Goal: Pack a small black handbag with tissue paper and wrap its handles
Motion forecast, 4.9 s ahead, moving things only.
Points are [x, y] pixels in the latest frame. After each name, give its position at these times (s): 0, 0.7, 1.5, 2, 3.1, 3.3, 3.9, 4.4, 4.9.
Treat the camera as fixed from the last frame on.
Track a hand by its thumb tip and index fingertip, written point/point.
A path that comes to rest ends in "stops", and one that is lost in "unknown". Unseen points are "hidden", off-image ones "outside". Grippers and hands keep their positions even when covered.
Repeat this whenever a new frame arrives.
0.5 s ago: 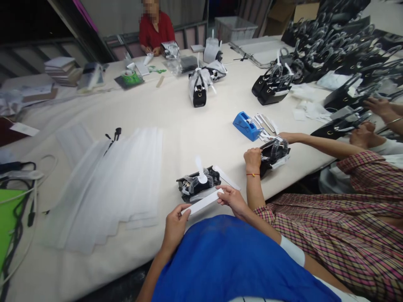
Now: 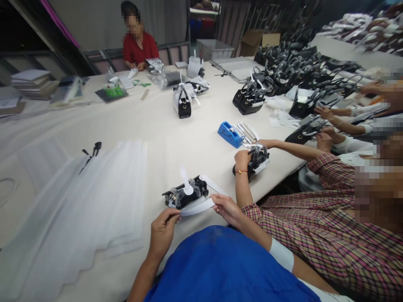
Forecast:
white and brown cardboard strip: [196, 209] [201, 206] [196, 207] [203, 187] [189, 191] [187, 189] [190, 188] [212, 181] [206, 184]
left hand: [178, 215]/[180, 214] [188, 213]/[186, 212] [182, 215]/[179, 207] [169, 208]/[169, 201] [170, 200]/[170, 192] [171, 199]/[170, 190] [177, 195]/[175, 183] [170, 196]/[165, 187] [188, 205]/[192, 196]
right hand: [211, 198]/[210, 198] [214, 199]/[214, 197] [211, 201]/[209, 196] [225, 185]/[223, 183] [206, 183]/[206, 183] [206, 183]/[204, 182] [205, 181]/[202, 183] [225, 180]/[227, 183] [217, 189]/[219, 183]

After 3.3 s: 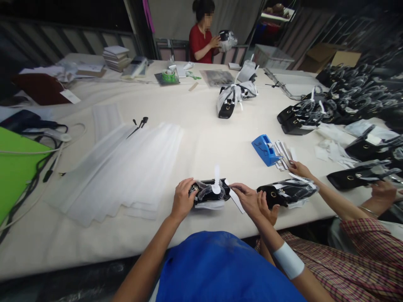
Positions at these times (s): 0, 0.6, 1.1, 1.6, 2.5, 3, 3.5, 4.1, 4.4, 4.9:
small black handbag: [210, 194] [211, 196] [209, 191] [210, 193] [210, 193] [211, 195] [211, 195] [207, 190] [207, 188] [206, 185]
white and brown cardboard strip: [213, 187] [215, 187] [239, 189] [231, 190] [256, 184] [230, 189] [210, 184] [206, 182] stops
left hand: [196, 190]/[197, 181] [202, 188]/[204, 177] [197, 187]/[197, 177] [214, 203]/[221, 196] [197, 192]/[198, 186] [200, 189]/[198, 188] [199, 191]/[204, 189] [192, 188]/[197, 183] [192, 186]/[197, 182] [191, 186]/[192, 187]
right hand: [234, 188]/[231, 187] [232, 187]/[228, 187] [254, 194]/[255, 198] [242, 199]/[244, 194] [255, 185]/[251, 187] [233, 192]/[232, 192] [219, 187]/[219, 187] [224, 183]/[219, 183] [222, 180]/[216, 177] [221, 180]/[216, 181]

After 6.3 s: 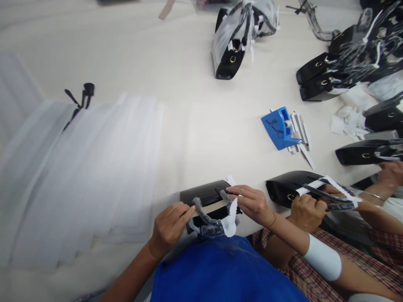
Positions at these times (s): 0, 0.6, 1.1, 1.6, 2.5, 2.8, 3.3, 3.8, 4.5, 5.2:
small black handbag: [209, 210] [231, 247] [235, 254] [215, 224] [206, 203] [206, 201] [206, 202] [206, 197] stops
white and brown cardboard strip: [213, 207] outside [276, 191] [213, 209] [201, 194] [205, 196] [208, 200] [206, 190] [208, 191] [207, 186]
left hand: [186, 214]/[197, 208] outside [203, 248]/[207, 234] [190, 218]/[191, 211] [181, 210]/[187, 207] [184, 210]/[190, 207] [189, 212]/[195, 213] [187, 200]/[192, 198] [187, 200]/[192, 200] [184, 193]/[187, 200]
right hand: [234, 201]/[226, 199] outside [275, 207]/[270, 194] [238, 210]/[231, 209] [226, 190]/[219, 188] [226, 192]/[220, 191] [229, 197]/[221, 196] [222, 187]/[218, 188] [228, 188]/[218, 186] [224, 181]/[218, 182]

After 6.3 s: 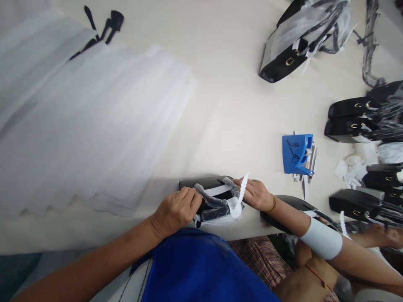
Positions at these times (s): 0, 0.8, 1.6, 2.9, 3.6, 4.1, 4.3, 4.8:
small black handbag: [212, 202] [213, 212] [234, 228] [229, 221] [228, 214] [227, 218] [229, 221] [225, 217]
white and brown cardboard strip: [217, 190] hidden [237, 227] [230, 222] [229, 219] [227, 224] [225, 228] [222, 228]
left hand: [196, 196]/[196, 199] [228, 199]/[234, 192] [220, 193]/[216, 197] [223, 235]/[231, 232] [226, 232]/[228, 229] [220, 237]/[222, 230] [220, 238]/[221, 230] [219, 233]/[219, 228]
right hand: [238, 190]/[233, 189] [230, 197]/[230, 191] [270, 264]/[263, 253] [237, 232]/[235, 220] [232, 227]/[230, 224] [231, 233]/[226, 229] [229, 239]/[224, 234] [226, 238]/[222, 232]

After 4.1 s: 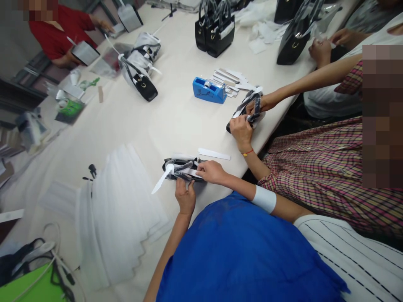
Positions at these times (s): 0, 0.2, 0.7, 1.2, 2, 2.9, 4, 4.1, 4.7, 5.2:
small black handbag: [184, 170] [185, 170] [183, 171] [183, 171] [177, 176] [177, 174] [174, 171] [174, 169] [173, 168] [171, 170]
white and brown cardboard strip: [189, 172] [190, 175] [191, 177] [187, 176] [180, 177] [177, 176] [176, 174] [176, 171] [171, 170] [171, 173]
left hand: [192, 181]/[191, 177] [190, 181]/[190, 178] [189, 180]/[189, 178] [189, 180]/[189, 176] [185, 185]/[188, 178] [165, 174]/[167, 174] [164, 181]/[163, 177] [163, 181]/[164, 175] [161, 178]/[164, 172] [161, 180]/[166, 172]
right hand: [197, 173]/[199, 174] [197, 176]/[199, 177] [196, 177]/[200, 178] [197, 178]/[199, 179] [177, 173]/[186, 178] [172, 174]/[178, 173] unknown

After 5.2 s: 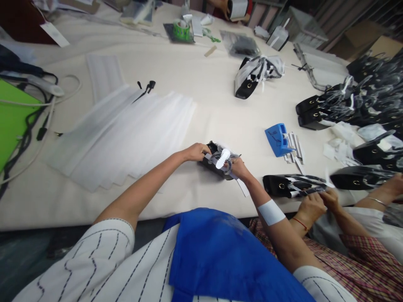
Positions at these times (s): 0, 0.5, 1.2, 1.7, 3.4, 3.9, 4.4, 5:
small black handbag: [220, 160] [222, 160] [222, 162] [222, 160] hidden hidden [231, 178] [222, 166]
white and brown cardboard strip: [217, 162] [221, 162] [221, 164] [219, 162] hidden hidden [229, 183] [221, 172]
left hand: [204, 157]/[213, 157] [209, 155]/[210, 157] [203, 153]/[207, 155] [208, 154]/[208, 153] [206, 170]/[209, 169] [212, 174]/[218, 170] [208, 173]/[214, 174] [207, 166]/[210, 168]
right hand: [220, 164]/[223, 167] [229, 160]/[225, 161] [234, 173]/[233, 175] [236, 172]/[234, 173] unknown

